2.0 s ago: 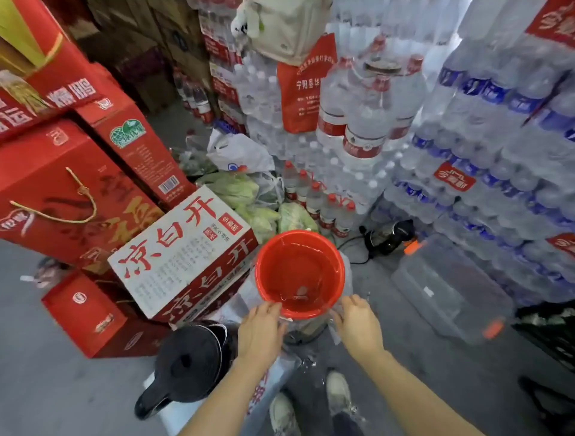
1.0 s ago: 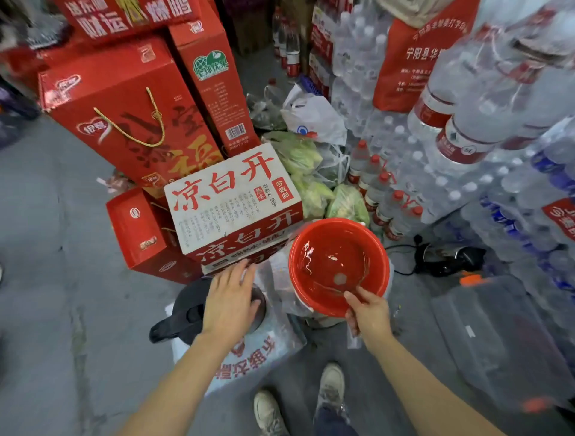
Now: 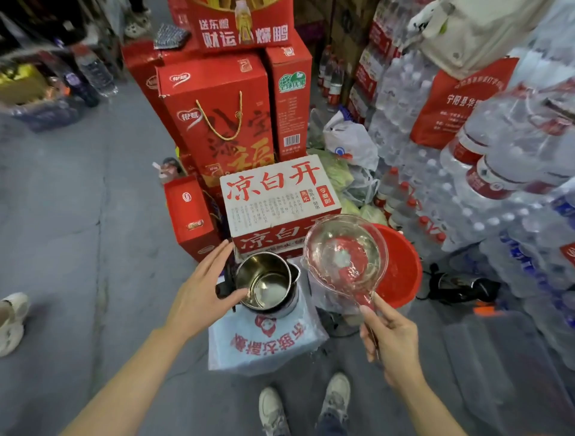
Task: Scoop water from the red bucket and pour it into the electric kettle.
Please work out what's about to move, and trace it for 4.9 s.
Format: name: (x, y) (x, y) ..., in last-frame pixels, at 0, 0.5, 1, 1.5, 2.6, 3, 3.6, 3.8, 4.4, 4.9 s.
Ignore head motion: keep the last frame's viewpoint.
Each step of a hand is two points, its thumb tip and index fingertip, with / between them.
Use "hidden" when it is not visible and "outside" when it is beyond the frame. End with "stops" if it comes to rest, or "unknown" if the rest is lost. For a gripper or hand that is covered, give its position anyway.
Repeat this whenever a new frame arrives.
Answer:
clear plastic water scoop: (347, 259) (309, 262) (308, 260) (292, 263) (373, 259) (369, 265) (382, 262) (372, 262) (311, 257) (307, 252)
left hand: (249, 286)/(232, 240) (222, 288)/(203, 246) (223, 290)/(199, 251) (222, 290)/(199, 252) (218, 286)/(205, 257) (217, 286)/(205, 258) (215, 288)/(206, 260) (215, 284)/(202, 258) stops
right hand: (363, 310)/(377, 285) (328, 310)/(339, 284) (326, 302)/(337, 280) (312, 306)/(316, 288) (395, 286)/(390, 258) (382, 286)/(388, 271) (403, 304)/(412, 284) (402, 308)/(406, 277) (337, 304)/(346, 273) (330, 291)/(336, 261)

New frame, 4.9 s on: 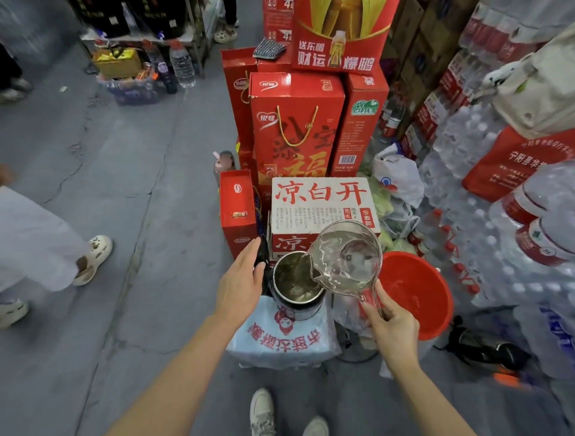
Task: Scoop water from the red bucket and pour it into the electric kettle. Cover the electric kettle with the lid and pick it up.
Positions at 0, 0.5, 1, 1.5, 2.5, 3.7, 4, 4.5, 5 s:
black and dark red electric kettle: (296, 285) (295, 284) (296, 284) (301, 283) (300, 280) (301, 277) (324, 270) (438, 347) outside
clear plastic water scoop: (347, 261) (339, 258) (334, 255) (398, 272) (397, 303) stops
left hand: (262, 263)/(257, 237) (259, 264)/(255, 238) (259, 265)/(255, 238) (261, 272)/(250, 245) (296, 299)/(299, 280) (284, 266)/(282, 260) (299, 258)/(298, 241) (411, 305)/(399, 283) unknown
right hand: (364, 301)/(376, 275) (359, 297)/(367, 270) (356, 298)/(355, 276) (392, 315)/(414, 302) (322, 284)/(330, 275) (327, 287)/(336, 276) (347, 288)/(363, 277) (453, 398)/(514, 407) unknown

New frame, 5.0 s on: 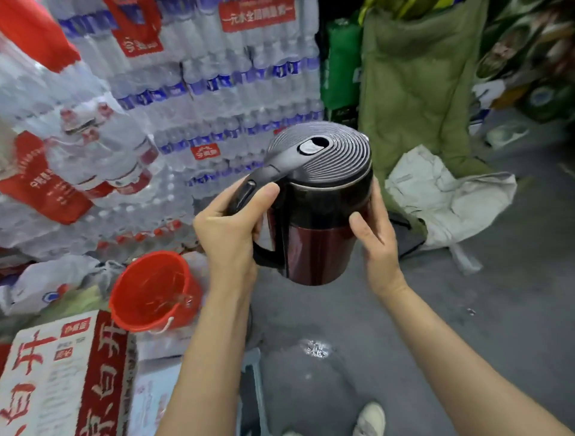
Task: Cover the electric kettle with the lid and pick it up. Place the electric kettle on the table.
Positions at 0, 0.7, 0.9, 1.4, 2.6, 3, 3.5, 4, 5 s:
black and dark red electric kettle: (314, 203) outside outside outside outside outside outside outside outside
left hand: (272, 185)/(263, 195) outside/(569, 109) outside outside outside outside outside outside outside
right hand: (347, 213)/(361, 176) outside outside outside outside outside outside outside outside

